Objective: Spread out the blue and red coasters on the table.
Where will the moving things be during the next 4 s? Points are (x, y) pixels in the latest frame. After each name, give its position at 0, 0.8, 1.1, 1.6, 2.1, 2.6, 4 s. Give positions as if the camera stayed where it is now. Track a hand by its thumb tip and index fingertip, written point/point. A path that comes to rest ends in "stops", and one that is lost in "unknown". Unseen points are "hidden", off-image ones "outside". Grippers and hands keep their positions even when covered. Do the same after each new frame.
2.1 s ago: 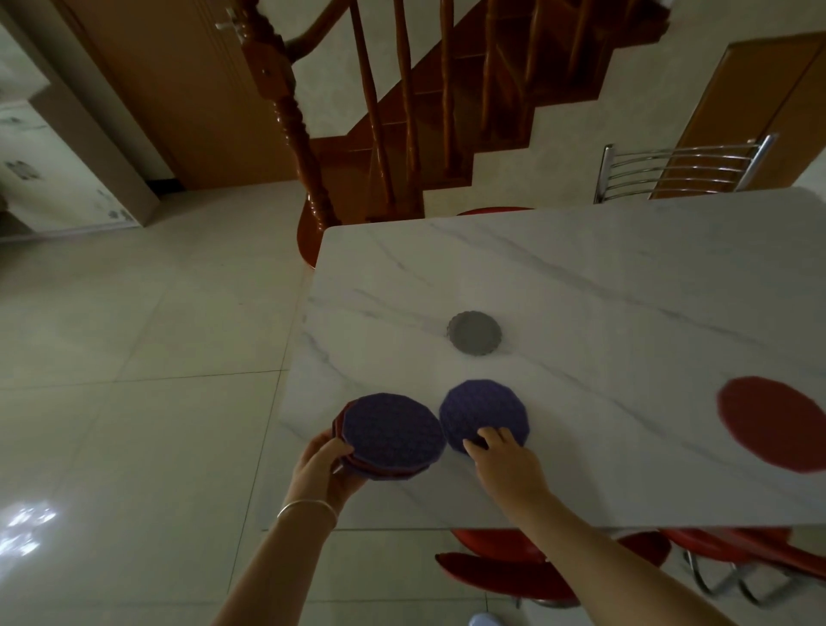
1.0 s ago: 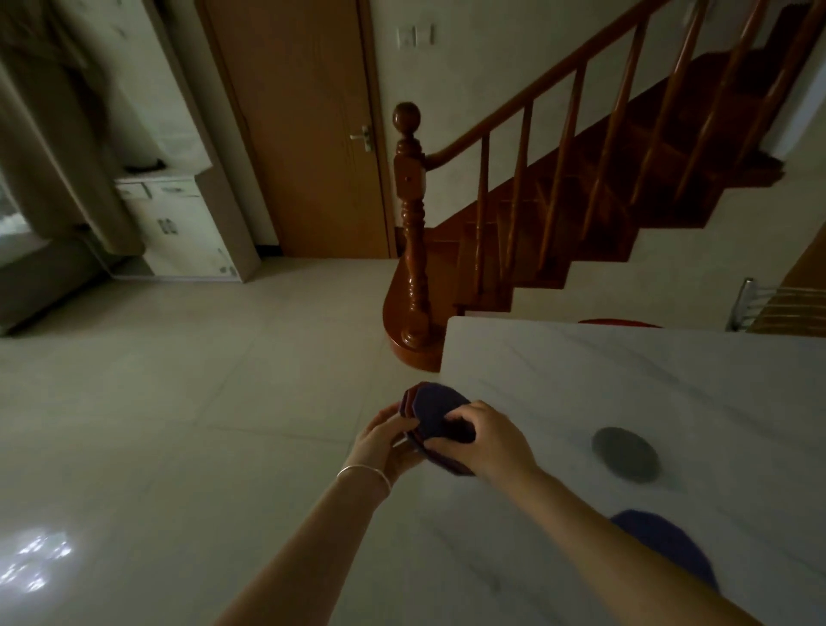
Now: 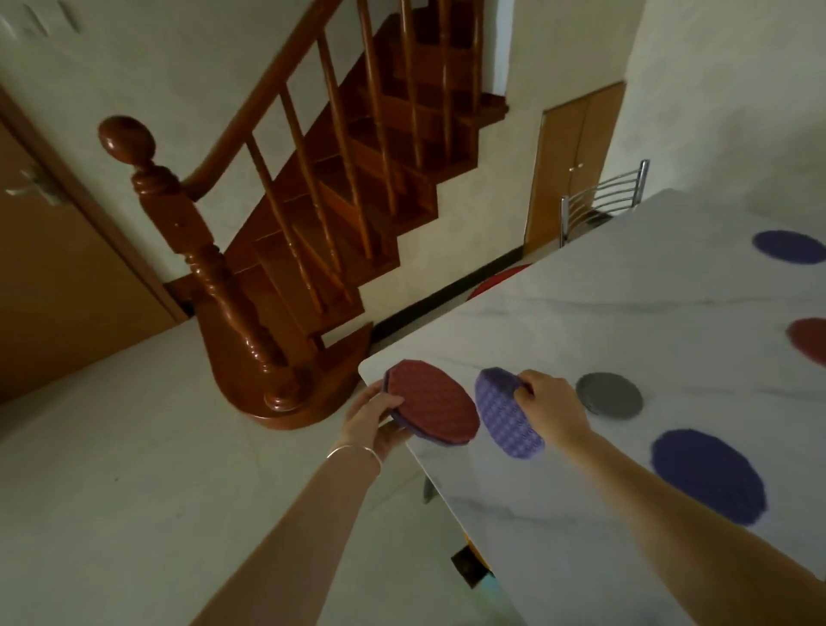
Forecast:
blue coaster: (508, 412) (518, 448) (527, 447) (519, 452) (516, 458) stops
red coaster: (432, 401) (447, 370) (461, 387) (455, 387) (464, 368) (440, 262) (572, 274)
blue coaster: (410, 427) (424, 387) (434, 399) (431, 401) (440, 380) (427, 260) (550, 246)
left hand: (408, 403)/(399, 387) (423, 358)/(437, 348) (434, 373)/(450, 364) (429, 374)/(442, 366) (441, 355)/(454, 347) (426, 261)/(441, 263) (559, 232)/(573, 241)
right hand: (524, 389)/(526, 400) (482, 461)/(491, 445) (488, 458)/(495, 440) (464, 496)/(479, 482) (489, 391)/(500, 379) (409, 258)/(431, 258) (536, 250)/(546, 250)

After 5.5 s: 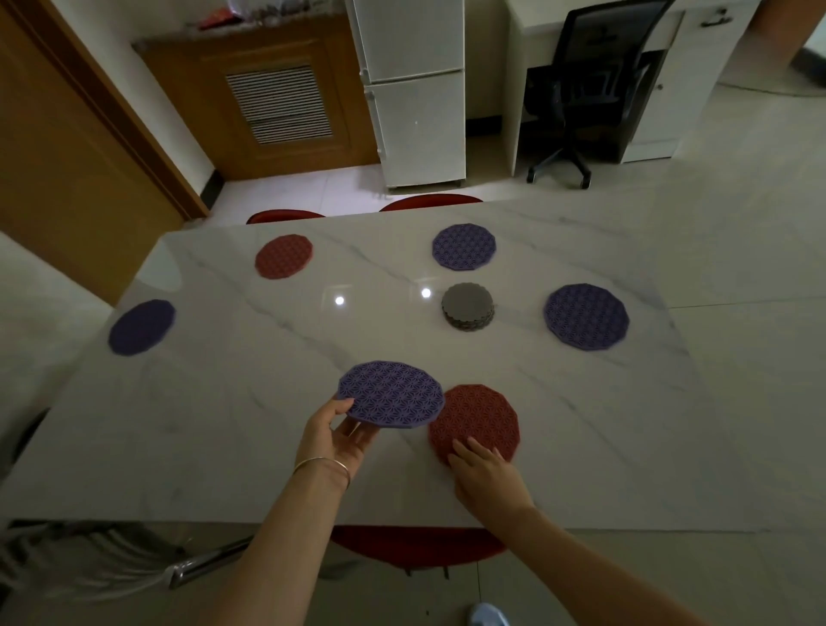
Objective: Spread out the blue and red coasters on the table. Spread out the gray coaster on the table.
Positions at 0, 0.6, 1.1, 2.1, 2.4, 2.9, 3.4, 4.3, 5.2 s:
blue coaster: (390, 394) (351, 379) (234, 364) (218, 428) (224, 429) (222, 427) (220, 442) stops
left hand: (356, 405)/(357, 393) (326, 391)/(330, 373) (203, 376)/(208, 367) (170, 447)/(177, 431) (186, 462)/(208, 434) (197, 456)/(218, 431) (324, 374)/(338, 344) (453, 320)/(444, 302) (454, 320)/(458, 317)
right hand: (462, 491)/(453, 464) (352, 393)/(358, 351) (248, 388)/(226, 376) (206, 473)/(191, 460) (203, 481)/(206, 462) (215, 464)/(222, 443) (358, 370)/(363, 352) (488, 316)/(497, 300) (486, 305)/(498, 288)

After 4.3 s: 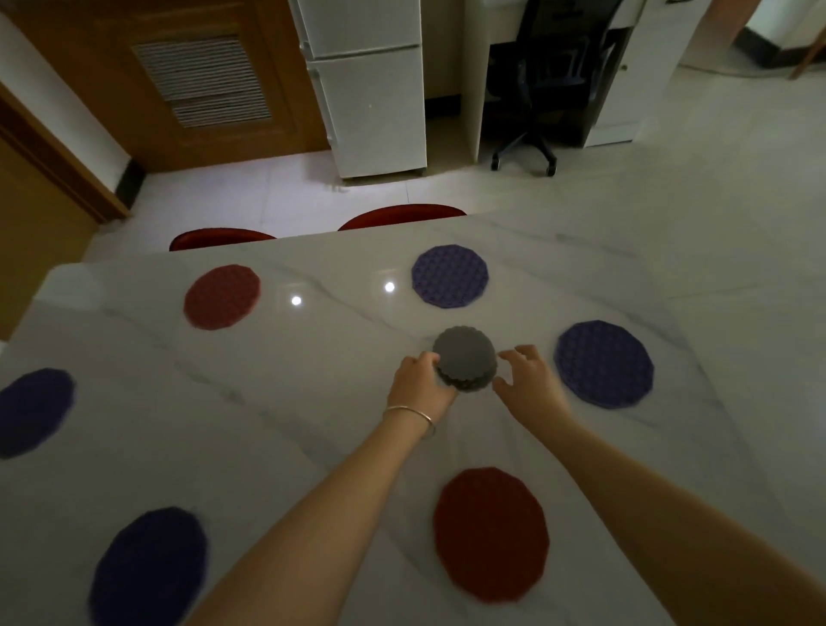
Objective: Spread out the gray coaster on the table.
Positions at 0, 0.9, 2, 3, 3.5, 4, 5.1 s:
stack of gray coasters: (465, 358) (466, 362) (388, 360) (141, 583) (108, 612) outside (96, 609)
left hand: (453, 388)/(437, 359) (450, 378)/(453, 370) (363, 376)/(350, 357) (71, 619)/(95, 585) outside/(62, 611) outside outside
right hand: (495, 377)/(502, 352) (489, 360)/(499, 333) (399, 359)/(416, 332) outside outside outside outside/(242, 609)

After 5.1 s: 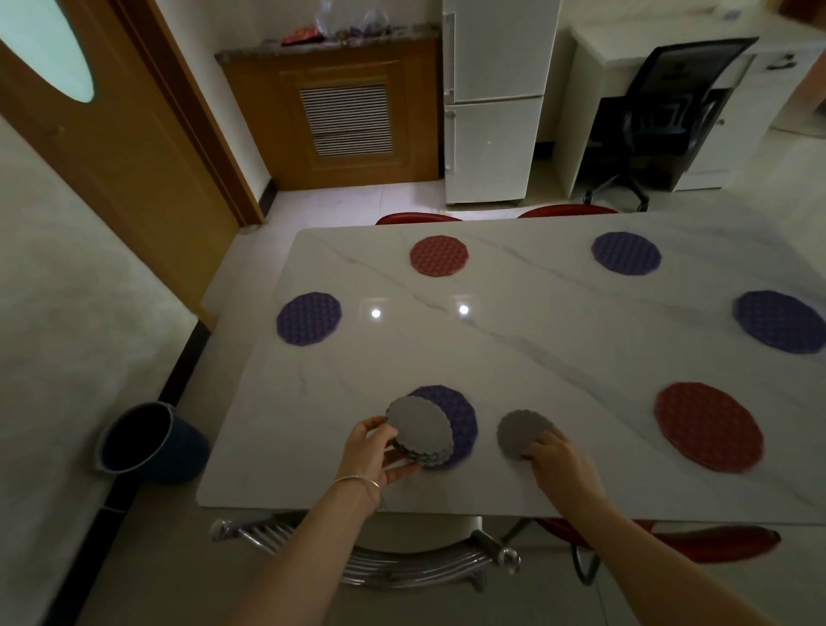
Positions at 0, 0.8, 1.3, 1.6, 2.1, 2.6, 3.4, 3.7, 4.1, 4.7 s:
stack of gray coasters: (419, 430) (570, 357) (720, 330) (770, 330) (747, 346) (731, 381) outside outside outside outside
gray coaster: hidden hidden hidden (774, 317) (822, 357) (803, 431) stops
left hand: (395, 433)/(393, 424) (545, 373)/(555, 358) (719, 314)/(701, 318) (781, 327)/(753, 323) (732, 349)/(728, 340) (710, 384)/(712, 375) outside outside outside outside/(817, 258)
right hand: (534, 454)/(521, 448) (565, 388)/(575, 359) (743, 333)/(723, 328) (810, 327)/(795, 319) outside outside/(805, 443) outside outside outside outside

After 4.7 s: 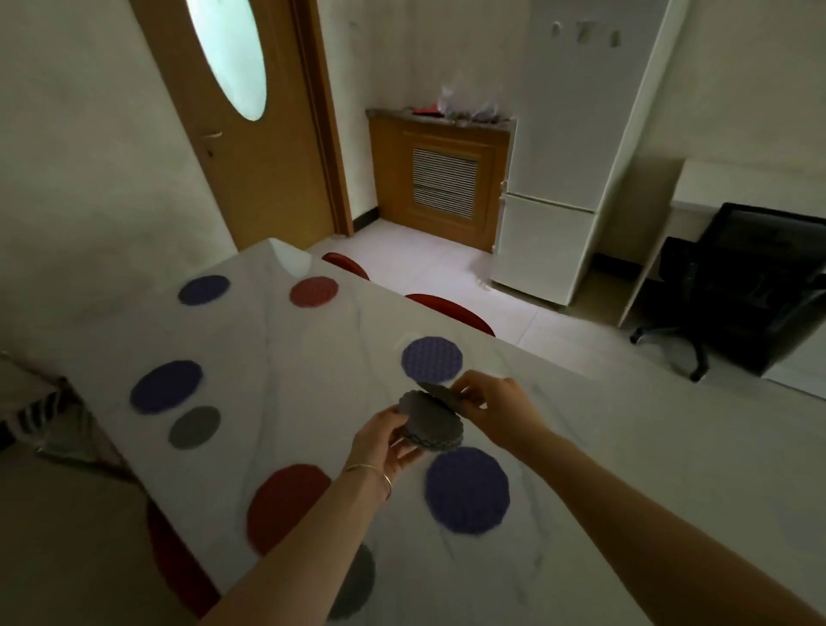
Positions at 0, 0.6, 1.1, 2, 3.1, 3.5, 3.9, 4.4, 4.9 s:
stack of gray coasters: (430, 421) (474, 410) (457, 449) (456, 441) (501, 226) (455, 222) (410, 233) (400, 266) (436, 298)
gray coaster: (440, 394) (494, 391) (504, 415) (512, 426) (510, 417) stops
gray coaster: hidden hidden hidden hidden hidden hidden hidden (384, 265) (391, 299)
left hand: (411, 419)/(412, 411) (461, 419)/(457, 411) (445, 462)/(439, 452) (445, 453)/(441, 442) (501, 222)/(488, 229) (451, 223)/(444, 227) (403, 235)/(397, 234) (404, 263)/(398, 276) (447, 299)/(440, 303)
right hand: (455, 404)/(448, 394) (515, 380)/(503, 376) (537, 428)/(518, 421) (539, 437)/(518, 437) (517, 232)/(503, 229) (468, 224)/(459, 223) (415, 219)/(412, 229) (390, 245)/(388, 245) (386, 280)/(388, 284)

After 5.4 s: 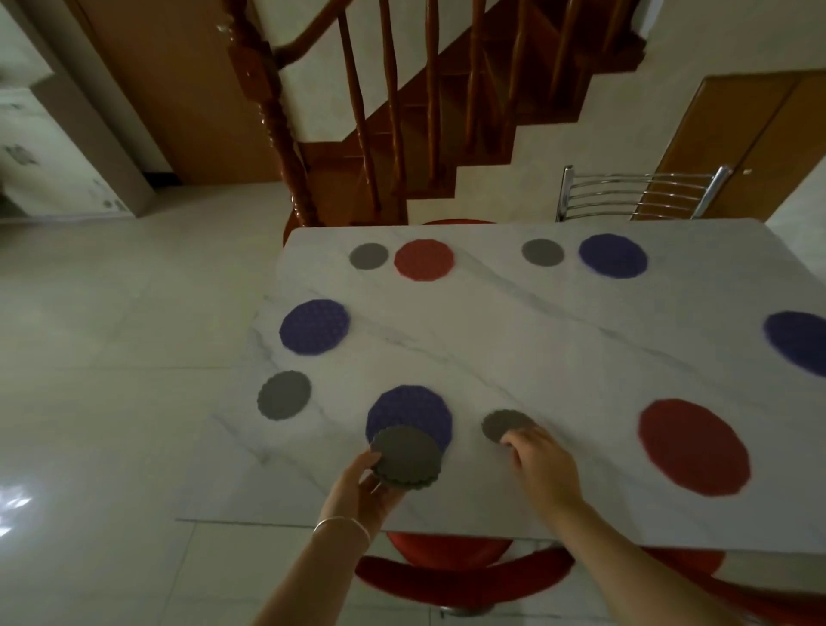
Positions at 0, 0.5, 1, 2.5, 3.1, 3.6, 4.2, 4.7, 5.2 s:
stack of gray coasters: (405, 456) (411, 459) (440, 424) outside (734, 435) (743, 440) outside outside outside
gray coaster: hidden hidden hidden outside outside (824, 452) outside outside hidden
left hand: (386, 457)/(393, 452) (392, 461)/(399, 454) (416, 426)/(422, 419) (808, 389)/(816, 384) (718, 429)/(707, 423) (727, 433)/(715, 428) outside outside outside
right hand: (515, 453)/(504, 445) (514, 460)/(501, 451) (537, 426)/(521, 412) outside outside/(802, 445) outside/(800, 460) outside outside outside

